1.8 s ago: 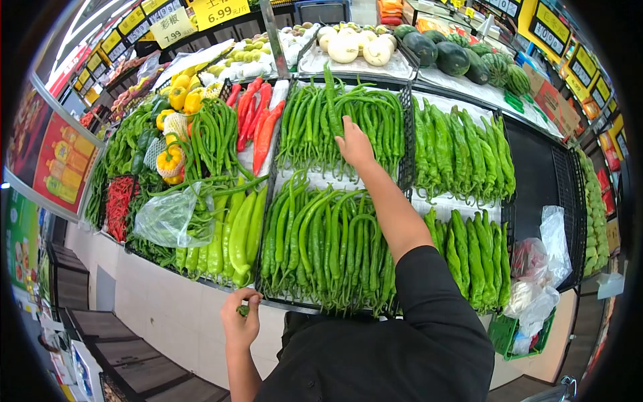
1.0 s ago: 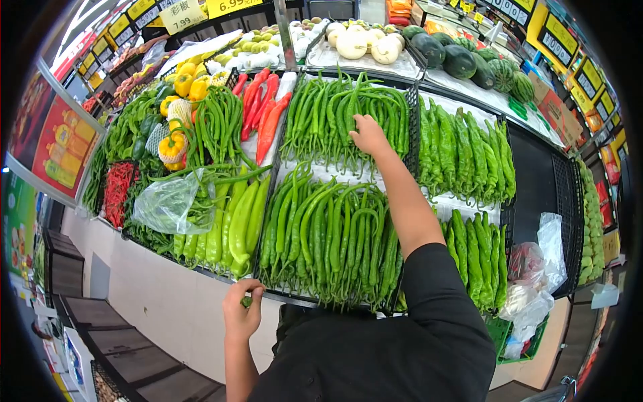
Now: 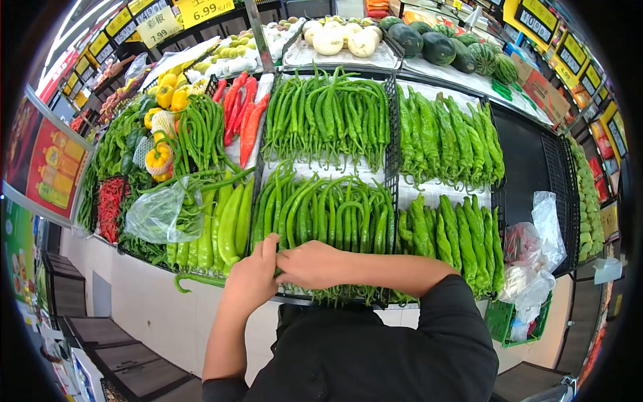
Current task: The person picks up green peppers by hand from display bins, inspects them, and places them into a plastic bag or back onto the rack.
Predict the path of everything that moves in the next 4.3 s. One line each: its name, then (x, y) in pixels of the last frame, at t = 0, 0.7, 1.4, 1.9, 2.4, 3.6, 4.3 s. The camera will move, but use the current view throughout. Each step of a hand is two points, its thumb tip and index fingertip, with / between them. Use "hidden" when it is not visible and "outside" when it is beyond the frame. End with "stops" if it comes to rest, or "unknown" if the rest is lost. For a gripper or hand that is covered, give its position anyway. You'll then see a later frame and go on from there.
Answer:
long green pepper with curled tip: (219, 282) (361, 92) (347, 109) (346, 107) (338, 112) hidden hidden
bunch of long green peppers: hidden hidden hidden hidden (170, 155) (180, 142) (173, 132)
left hand: (278, 273)/(275, 243) (235, 287)/(234, 281) (241, 287)/(241, 283) (248, 287)/(249, 284) (208, 254)/(208, 249) (190, 154)/(178, 152) (179, 138)/(166, 132)
right hand: (283, 280)/(285, 263) (361, 107)/(368, 110) (343, 136)/(354, 129) (342, 130)/(351, 127) (367, 153)/(368, 146) (324, 297)/(327, 277) (285, 290)/(289, 272)

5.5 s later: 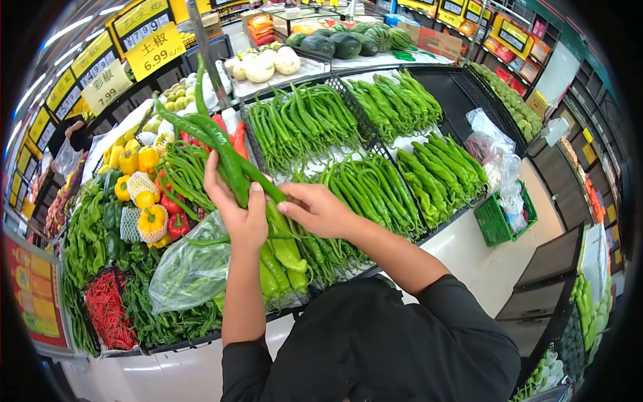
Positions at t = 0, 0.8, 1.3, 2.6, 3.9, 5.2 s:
bunch of long green peppers: (227, 161) (237, 171) (264, 206) (285, 213) (305, 194) (284, 201)
long slender green pepper: hidden (311, 151) (337, 95) (349, 109) (361, 89) hidden
curved green pepper: hidden hidden hidden hidden (325, 138) (340, 95)
left hand: (254, 183)/(213, 152) (254, 190)/(245, 177) (271, 230)/(263, 224) (291, 238)/(286, 233) (331, 221)/(317, 201) (302, 222)/(293, 213)
right hand: (281, 209)/(276, 198) (366, 150)/(364, 143) (375, 110)/(373, 105) (360, 127)/(359, 121) (341, 179)/(343, 172) (345, 109)/(350, 100)

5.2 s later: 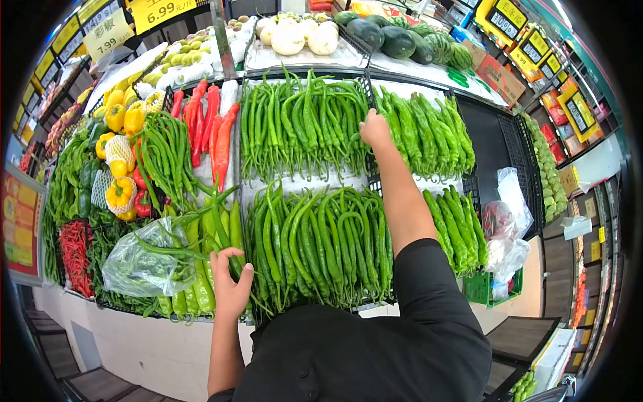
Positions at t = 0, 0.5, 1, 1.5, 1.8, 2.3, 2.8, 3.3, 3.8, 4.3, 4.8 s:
bunch of long green peppers: (227, 246) (230, 245) (274, 247) (268, 249) (278, 258) hidden hidden hidden hidden hidden hidden
curved green pepper: (362, 106) (362, 112) (368, 124) (368, 124) (368, 124) hidden hidden hidden hidden hidden hidden
long pointed green pepper: hidden hidden hidden hidden (282, 257) (363, 108) (345, 111) (349, 115) (345, 129) stops
long green pepper: hidden hidden hidden hidden hidden (260, 299) (258, 291) (248, 291) (240, 284) (240, 295) (299, 121)
left hand: (247, 268)/(239, 255) (248, 271)/(244, 261) (271, 281)/(274, 276) (272, 273)/(274, 264) (267, 273)/(266, 258) (238, 278)/(230, 263) (237, 270)/(230, 257) (227, 271)/(225, 256) (211, 267)/(201, 249) (215, 280)/(203, 262) (207, 283)/(194, 264)
right hand: (362, 124)/(372, 116) (358, 145)/(356, 132) (301, 257)/(298, 227) (276, 303)/(287, 291) (287, 296)/(296, 291) (352, 131)/(354, 138) (339, 138)/(349, 131) (348, 140)/(356, 131) (284, 292)/(277, 276) (276, 315)/(265, 306) (297, 160)/(302, 165)

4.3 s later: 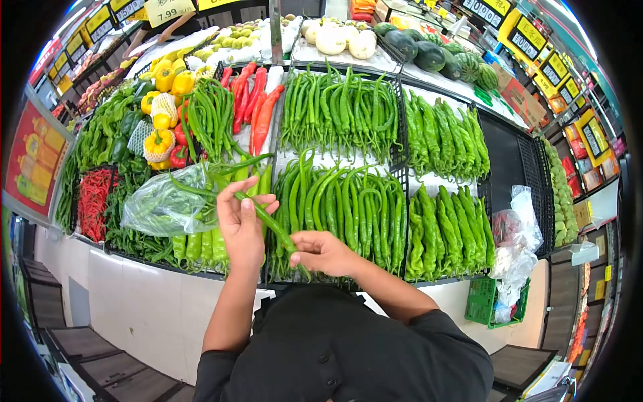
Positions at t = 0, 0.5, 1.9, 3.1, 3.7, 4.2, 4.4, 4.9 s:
long green pepper: (267, 219) (339, 95) (328, 95) stops
handful of long green peppers: hidden hidden (175, 123) (186, 114) (189, 106) (186, 101) (171, 101) (101, 76)
left hand: (249, 198)/(242, 182) (235, 212)/(227, 195) (185, 215)/(187, 209) (205, 127)/(182, 126) (207, 122)/(185, 118) (200, 116)/(177, 102) (186, 110)/(162, 101) (126, 86)/(94, 77)
right hand: (293, 254)/(284, 247) (333, 127)/(337, 133) (312, 130)/(315, 120) (295, 203)/(296, 187) (314, 214)/(313, 203) (319, 214)/(318, 204) (314, 215)/(312, 205) (302, 221)/(300, 210)

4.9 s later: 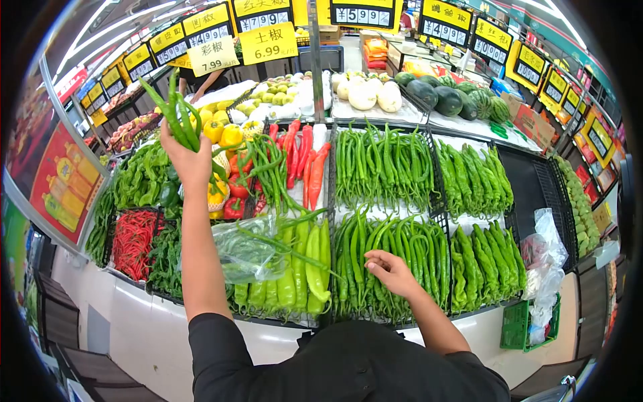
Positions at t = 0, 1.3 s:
handful of long green peppers: (181, 119) (330, 248)
left hand: (202, 135)/(167, 118) (337, 252)/(303, 222)
right hand: (369, 266)/(366, 257) (357, 278)/(348, 255)

